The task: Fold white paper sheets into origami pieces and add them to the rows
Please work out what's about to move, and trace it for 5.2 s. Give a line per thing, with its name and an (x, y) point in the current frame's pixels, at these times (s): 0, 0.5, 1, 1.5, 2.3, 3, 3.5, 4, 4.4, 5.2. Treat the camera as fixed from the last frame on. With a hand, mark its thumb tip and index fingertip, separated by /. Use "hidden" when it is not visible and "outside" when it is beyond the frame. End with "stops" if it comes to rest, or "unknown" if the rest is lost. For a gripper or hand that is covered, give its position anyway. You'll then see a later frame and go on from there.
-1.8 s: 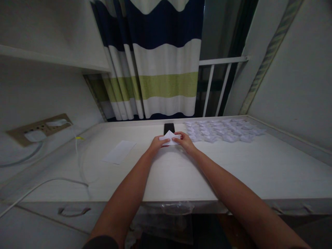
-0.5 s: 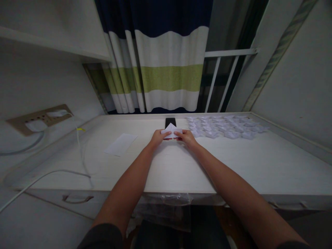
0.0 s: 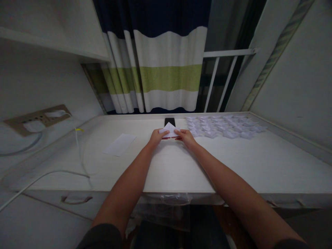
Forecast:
left hand: (171, 131)/(169, 132) (170, 130)/(169, 131) (170, 130)/(169, 131) (167, 127)/(169, 130) (166, 126)/(169, 132) (171, 132)/(171, 131) (168, 128)/(169, 131) (168, 129)/(166, 123) (167, 129)/(169, 130) (170, 132)/(170, 129)
right hand: (173, 131)/(174, 134) (174, 129)/(174, 133) (175, 128)/(174, 132) (177, 126)/(175, 132) (178, 126)/(176, 131) (173, 131)/(174, 133) (176, 129)/(176, 131) (177, 128)/(177, 128) (177, 129)/(177, 129) (176, 132)/(175, 129)

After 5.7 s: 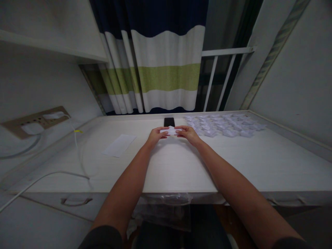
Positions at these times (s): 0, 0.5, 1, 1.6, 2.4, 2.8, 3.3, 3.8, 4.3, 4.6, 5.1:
folded white origami paper: (171, 131) (172, 131) (172, 130) (173, 133) (173, 135) (173, 137) (172, 138) (173, 137) (174, 136) (173, 132) (173, 136)
left hand: (169, 132)/(169, 128) (169, 132)/(169, 129) (169, 131)/(169, 129) (169, 132)/(169, 130) (169, 131)/(170, 132) (171, 134)/(171, 134) (172, 135)/(170, 136) (172, 133)/(172, 134) (172, 133)/(172, 135) (168, 130)/(169, 133) (172, 135)/(171, 135)
right hand: (175, 132)/(175, 129) (175, 132)/(174, 129) (176, 130)/(175, 128) (177, 130)/(175, 131) (177, 130)/(177, 132) (175, 133)/(175, 134) (173, 133)/(173, 135) (174, 132)/(174, 133) (174, 132)/(174, 133) (177, 127)/(176, 130) (175, 129)/(175, 133)

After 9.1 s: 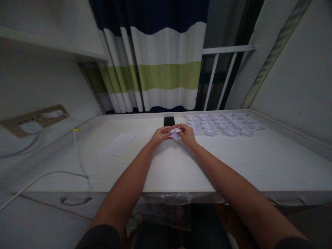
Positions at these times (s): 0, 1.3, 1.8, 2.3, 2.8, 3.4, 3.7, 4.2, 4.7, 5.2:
left hand: (172, 135)/(174, 128) (175, 136)/(171, 129) (175, 136)/(171, 130) (174, 134)/(173, 134) (174, 135)/(172, 136) (174, 135)/(171, 136) (173, 133)/(171, 135) (175, 134)/(173, 134) (173, 131)/(170, 133) (171, 129)/(169, 131)
right hand: (180, 132)/(173, 127) (172, 130)/(172, 129) stops

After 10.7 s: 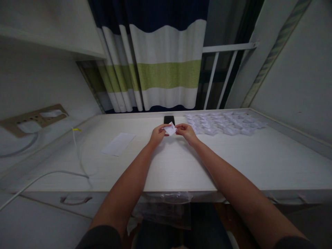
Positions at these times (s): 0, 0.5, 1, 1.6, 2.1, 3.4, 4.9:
folded white origami paper: (170, 129) (170, 134) (170, 136) (169, 137) (169, 136) (171, 130) (171, 129)

